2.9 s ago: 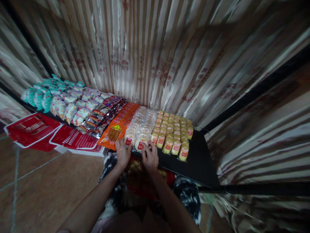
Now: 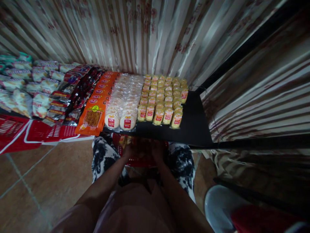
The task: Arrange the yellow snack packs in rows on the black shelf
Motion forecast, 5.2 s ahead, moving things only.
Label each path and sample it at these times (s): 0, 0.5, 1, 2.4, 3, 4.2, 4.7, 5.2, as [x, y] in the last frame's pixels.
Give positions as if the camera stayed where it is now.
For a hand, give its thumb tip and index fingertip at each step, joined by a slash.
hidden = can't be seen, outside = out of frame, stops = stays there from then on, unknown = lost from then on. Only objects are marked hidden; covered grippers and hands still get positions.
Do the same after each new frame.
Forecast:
yellow snack pack with red label: hidden hidden hidden [152, 145] [168, 137] [179, 102] [182, 101] [185, 100]
left hand: [134, 149]/[135, 148] [137, 147]/[136, 147] [138, 152]/[137, 149] [153, 157]/[151, 154] [170, 149]/[167, 142] [213, 106]/[208, 102] unknown
right hand: [154, 143]/[154, 140] [144, 147]/[145, 142] [142, 156]/[140, 157] [162, 149]/[158, 146] [179, 150]/[176, 140] [188, 107]/[187, 102] unknown

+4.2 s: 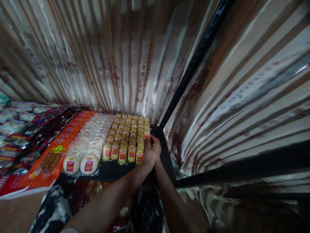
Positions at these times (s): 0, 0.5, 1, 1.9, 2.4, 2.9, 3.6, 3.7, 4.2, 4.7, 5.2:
yellow snack pack with red label: hidden hidden hidden hidden hidden [104, 200] [140, 182] [146, 175] [151, 149] [147, 143] [147, 142]

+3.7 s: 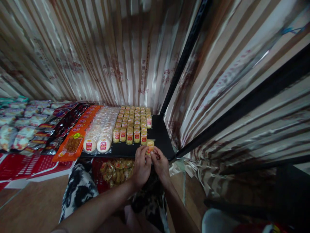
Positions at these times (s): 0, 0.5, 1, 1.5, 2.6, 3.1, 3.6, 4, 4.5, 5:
yellow snack pack with red label: [150, 148] [154, 131] [150, 128] stops
yellow snack pack with red label: hidden hidden hidden hidden hidden hidden hidden [122, 172] [128, 175] [142, 164]
left hand: [148, 155]/[150, 148] [158, 142]/[157, 135] unknown
right hand: [152, 152]/[152, 147] [156, 136]/[155, 132] [153, 131]/[151, 127] unknown

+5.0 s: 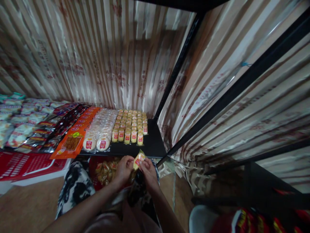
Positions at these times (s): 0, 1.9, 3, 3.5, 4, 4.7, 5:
yellow snack pack with red label: [139, 160] [145, 132] stops
yellow snack pack with red label: hidden hidden hidden hidden hidden [122, 167] [132, 161]
left hand: [132, 162]/[134, 162] [150, 143]/[149, 137] [118, 160]/[121, 158] unknown
right hand: [140, 161]/[141, 158] [148, 136]/[150, 130] [121, 161]/[119, 160] unknown

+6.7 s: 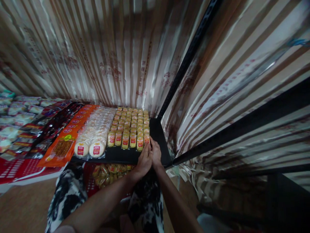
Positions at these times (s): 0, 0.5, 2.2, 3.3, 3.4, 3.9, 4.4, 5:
yellow snack pack with red label: hidden hidden hidden [119, 171] [120, 172] [124, 178] [129, 184] [138, 169]
left hand: [151, 152]/[150, 144] [140, 167]/[145, 166] unknown
right hand: [150, 146]/[149, 137] [153, 156]/[153, 151] unknown

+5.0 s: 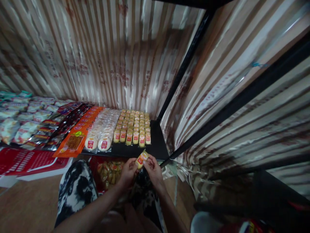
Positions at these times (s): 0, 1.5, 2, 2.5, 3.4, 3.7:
yellow snack pack with red label: [141, 160] [148, 142] stops
left hand: [140, 163]/[138, 162] [143, 151]/[146, 145] [141, 152]/[145, 144] [147, 156]/[152, 150] [149, 154]/[153, 147] [149, 154]/[153, 146]
right hand: [144, 162]/[146, 156] [149, 144]/[150, 139] [148, 144]/[149, 140] [156, 143]/[154, 140] [154, 127]/[150, 125] [155, 121]/[151, 120]

